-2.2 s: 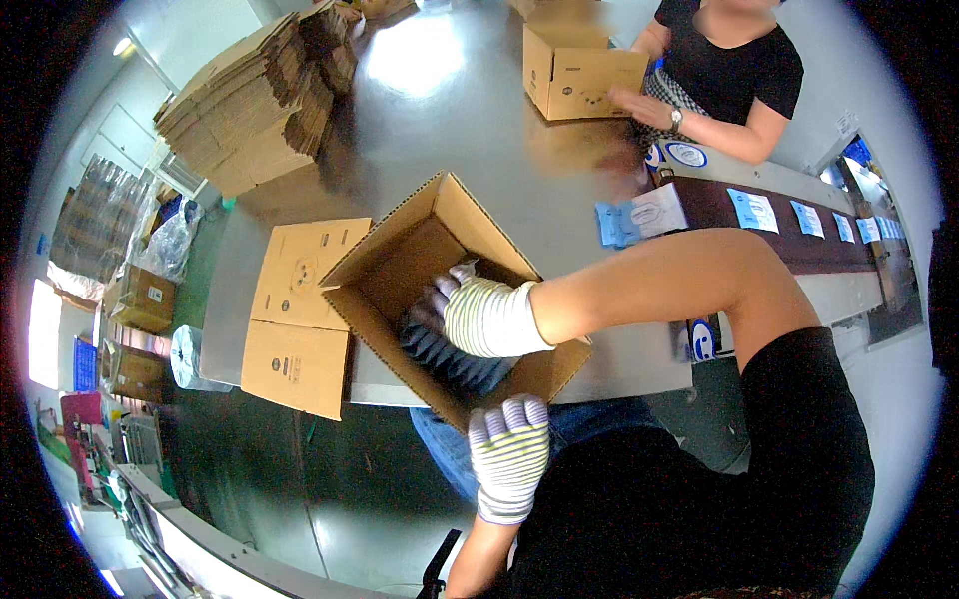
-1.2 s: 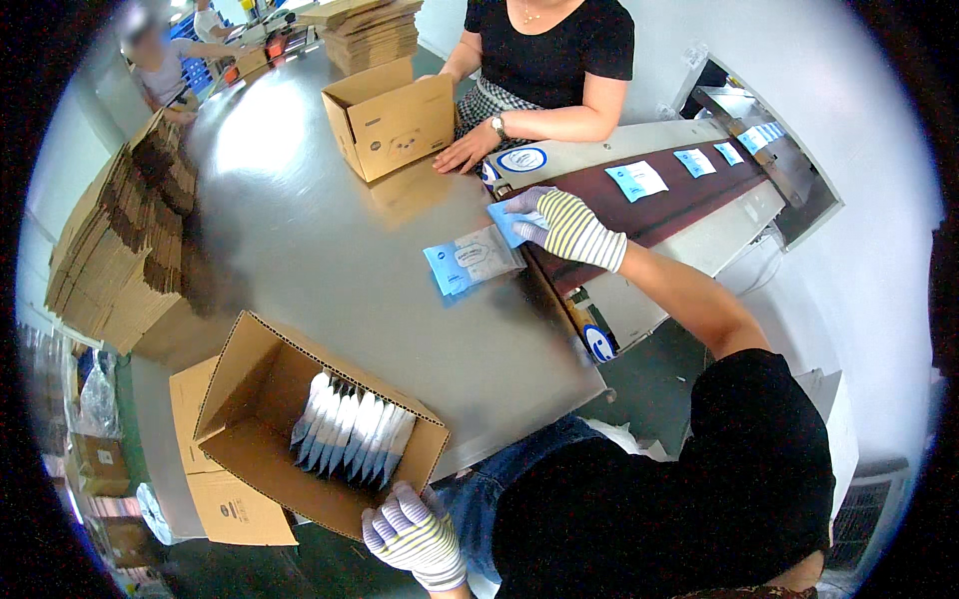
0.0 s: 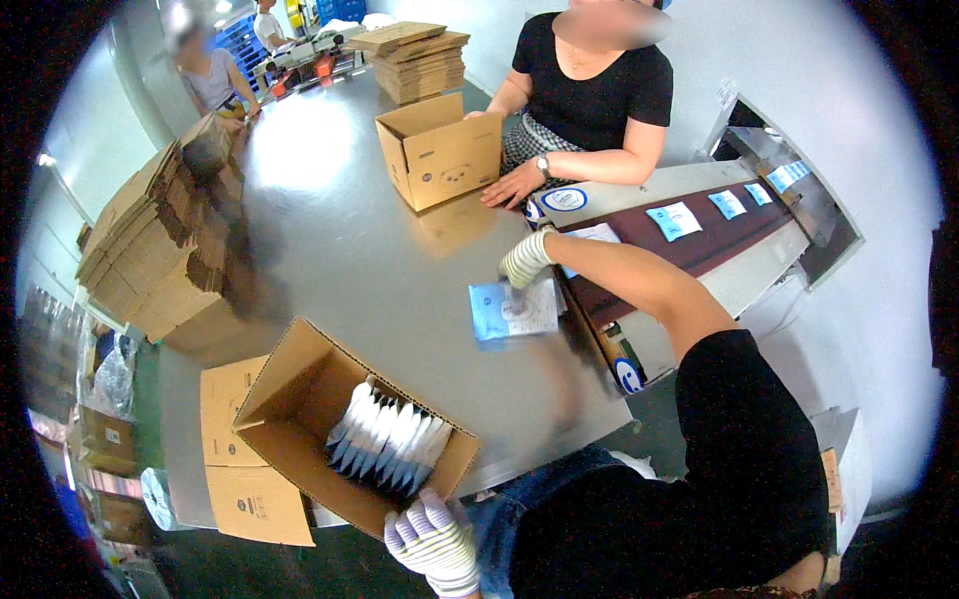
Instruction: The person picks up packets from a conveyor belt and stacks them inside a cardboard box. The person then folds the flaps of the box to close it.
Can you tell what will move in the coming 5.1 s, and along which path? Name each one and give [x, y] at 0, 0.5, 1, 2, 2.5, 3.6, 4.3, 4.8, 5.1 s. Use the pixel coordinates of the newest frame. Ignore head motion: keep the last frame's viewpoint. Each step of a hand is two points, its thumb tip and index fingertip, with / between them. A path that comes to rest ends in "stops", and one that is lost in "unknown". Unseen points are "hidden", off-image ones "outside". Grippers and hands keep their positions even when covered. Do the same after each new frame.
brown cardboard box: [352, 427] [317, 461] [296, 500] [301, 444] [243, 94] stops
brown cardboard box: [247, 467] [247, 467] [247, 467] [247, 467] [240, 443] [346, 435] [375, 447] [395, 445] [389, 460]
bunch of blue and white packets: [512, 308] [499, 378] [297, 410] [358, 378] hidden hidden hidden hidden hidden
left hand: [442, 498]/[423, 493] [454, 495]/[433, 489] [457, 502]/[444, 492] [341, 537]/[307, 527] [298, 516]/[266, 496] [260, 554]/[250, 540] [342, 555]/[327, 523] [453, 558]/[437, 523] [392, 502]/[382, 465]
right hand: [514, 297]/[516, 288] [524, 397]/[513, 360] [331, 398]/[286, 375] [458, 494]/[441, 478] [303, 394]/[288, 372] [381, 314]/[376, 282] [376, 400]/[362, 326] [384, 391]/[369, 350] [390, 395]/[374, 371]

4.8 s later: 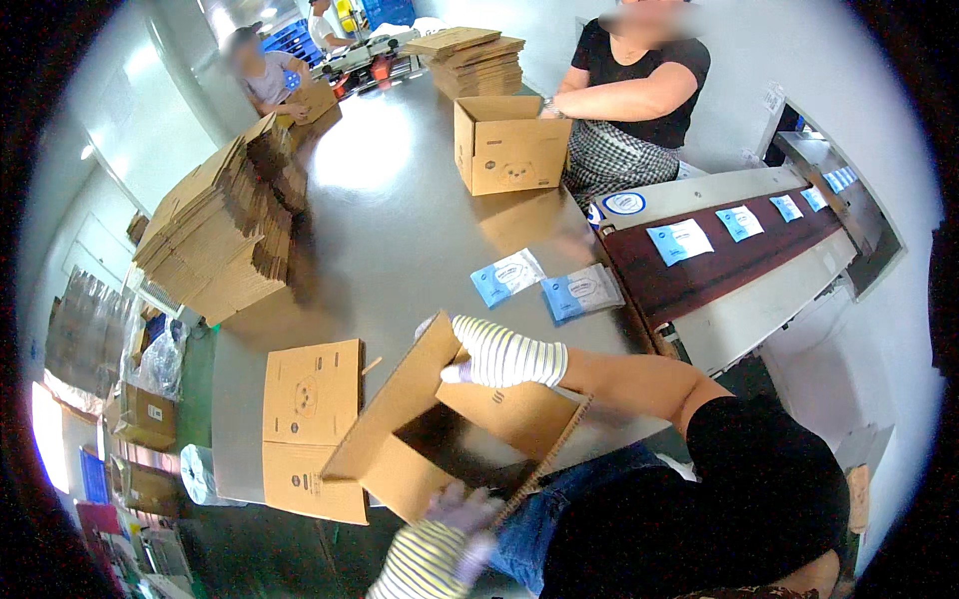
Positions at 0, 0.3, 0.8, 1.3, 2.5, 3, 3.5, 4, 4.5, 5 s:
brown cardboard box: [450, 427] [442, 440] [348, 407] [402, 430] [374, 422] [376, 420] [379, 414] [387, 420] [390, 416] [382, 416]
bunch of blue and white packets: hidden hidden hidden hidden [575, 293] [575, 293] [575, 293] [575, 293] [571, 317] [544, 383]
left hand: [491, 538]/[481, 504] [440, 482]/[434, 446] [308, 517]/[302, 490] [407, 493]/[407, 474] [428, 499]/[419, 510] [421, 500]/[417, 513] [412, 497]/[412, 507] [411, 496]/[409, 503] [415, 497]/[412, 499] [418, 493]/[414, 502]
right hand: [442, 378]/[430, 340] [448, 381]/[434, 359] [484, 376]/[473, 313] [434, 475]/[419, 425] [445, 502]/[460, 478] [444, 500]/[455, 478] [476, 460]/[463, 429] [564, 259]/[559, 243] [582, 328]/[568, 309] [548, 421]/[526, 388]

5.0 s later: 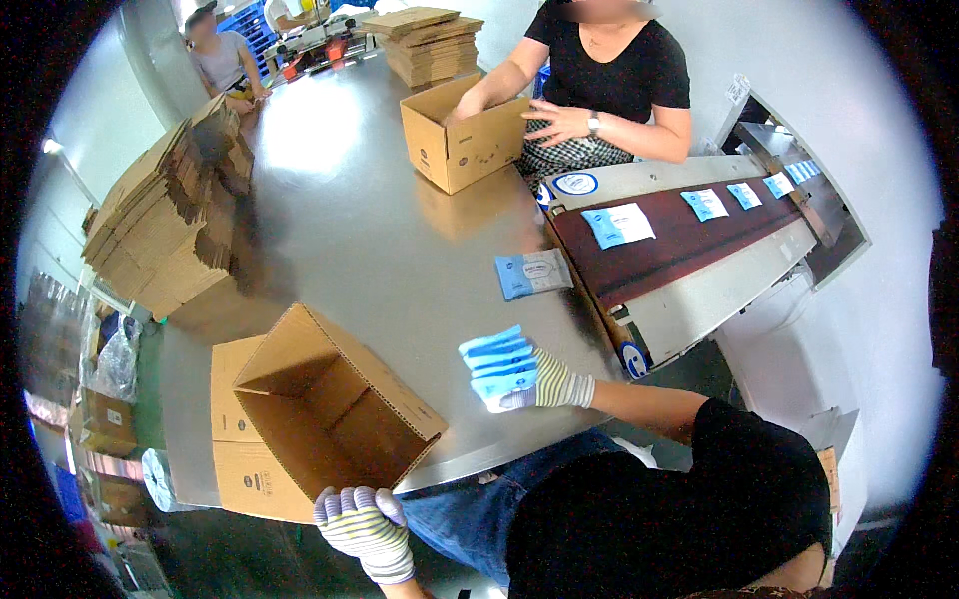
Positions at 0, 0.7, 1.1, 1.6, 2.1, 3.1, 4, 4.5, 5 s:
brown cardboard box: [333, 407] [347, 408] [354, 403] [344, 401] [341, 405] [342, 405] [341, 399] [335, 406] [337, 398]
bunch of blue and white packets: [501, 368] [393, 468] [401, 453] [399, 435] stops
left hand: [376, 488]/[372, 498] [449, 489]/[434, 504] [456, 491]/[445, 504] [445, 484]/[433, 499] [451, 483]/[433, 499] [443, 485]/[417, 503] [412, 471]/[389, 492] [401, 476]/[390, 494] [413, 470]/[389, 494]
right hand: [505, 407]/[481, 374] [403, 446]/[396, 431] [440, 432]/[439, 420] [436, 481]/[422, 462] [437, 487]/[417, 470] [427, 490]/[407, 477] [576, 223]/[574, 211] [676, 197]/[667, 189] [593, 239]/[584, 216]

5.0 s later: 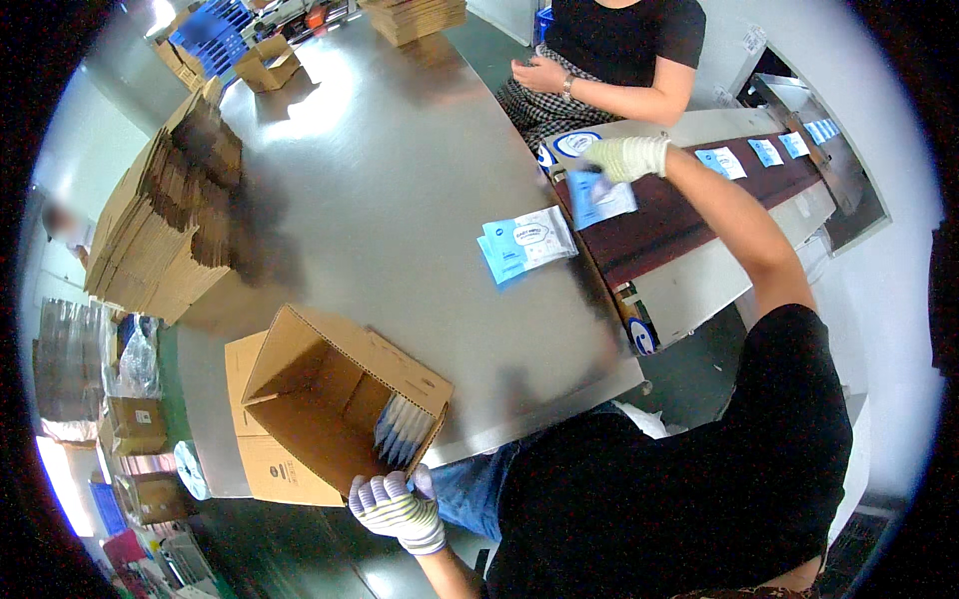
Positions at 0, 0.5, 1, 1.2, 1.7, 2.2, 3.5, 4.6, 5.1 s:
brown cardboard box: [345, 397] [296, 436] [291, 447] [292, 465] [312, 487] [306, 518] [350, 406] [337, 477] [305, 452]
bunch of blue and white packets: [526, 244] [514, 302] [506, 328] [456, 288] [382, 398] stops
bunch of blue and white packets: hidden hidden hidden hidden hidden [525, 248] [525, 248] [301, 400] [337, 378]
left hand: [422, 460]/[402, 482] [421, 459]/[403, 477] [441, 446]/[420, 470] [453, 450]/[433, 468] [476, 448]/[459, 459] [471, 440]/[452, 449] [439, 452]/[421, 471] [447, 451]/[435, 474] [448, 454]/[431, 470]
right hand: [598, 205]/[589, 178] [543, 302]/[527, 276] [516, 340]/[497, 316] [475, 310]/[442, 290] [411, 388]/[399, 369] [444, 279]/[403, 226] [560, 198]/[556, 177] [344, 406]/[293, 369] [462, 453]/[452, 431]

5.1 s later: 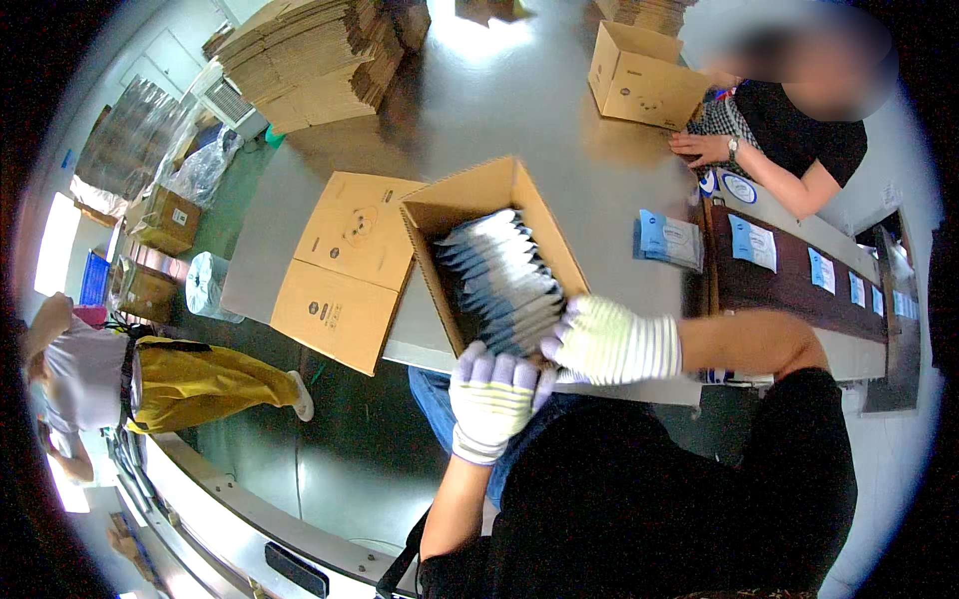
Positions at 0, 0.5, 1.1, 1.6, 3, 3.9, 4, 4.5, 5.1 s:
brown cardboard box: [491, 267] [490, 67] outside stops
brown cardboard box: [348, 270] [348, 270] [353, 265] [346, 266] [471, 303] [494, 310] [493, 305] [500, 312] [495, 318]
left hand: [543, 371]/[521, 378] [438, 353]/[423, 332] [378, 356]/[352, 336] [339, 363]/[325, 350] [316, 459]/[299, 427] [355, 382]/[360, 366] [380, 382]/[389, 363] [534, 424]/[479, 375] [557, 427]/[513, 411]
right hand: [555, 377]/[556, 352] [493, 133]/[493, 78] [518, 340]/[513, 306] [520, 340]/[515, 310] [567, 172]/[557, 154] [593, 252]/[574, 206] [587, 255]/[561, 204] [573, 275]/[558, 202] [547, 340]/[550, 313]

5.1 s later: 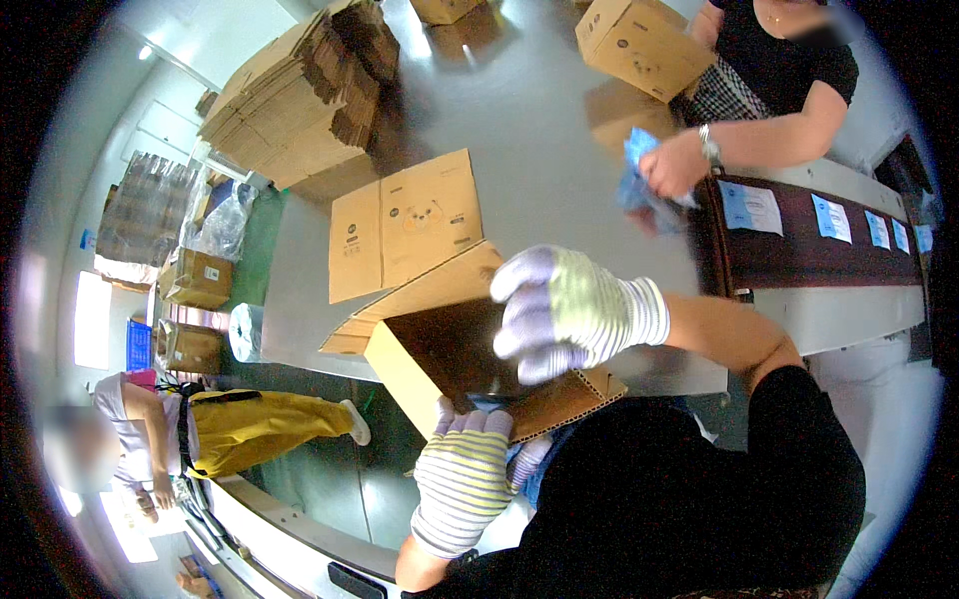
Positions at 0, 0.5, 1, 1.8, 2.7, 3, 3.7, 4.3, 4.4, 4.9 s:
brown cardboard box: [465, 352] [484, 315] [415, 289] [472, 322] [477, 268] [470, 271] [478, 287] [469, 284] stops
left hand: [548, 441]/[506, 429] [510, 383]/[508, 366] [384, 361]/[365, 343] [429, 408]/[386, 376] [498, 358]/[479, 346] [480, 365]/[460, 368] [471, 360]/[461, 384] [453, 362]/[441, 366] stops
right hand: [519, 364]/[520, 337] [474, 299]/[459, 300] [590, 267]/[586, 217] [516, 391]/[514, 345] [498, 251]/[497, 247] [498, 256]/[500, 262] [473, 256]/[475, 261] [475, 255]/[475, 261] [475, 255]/[475, 260] [522, 274]/[518, 242]

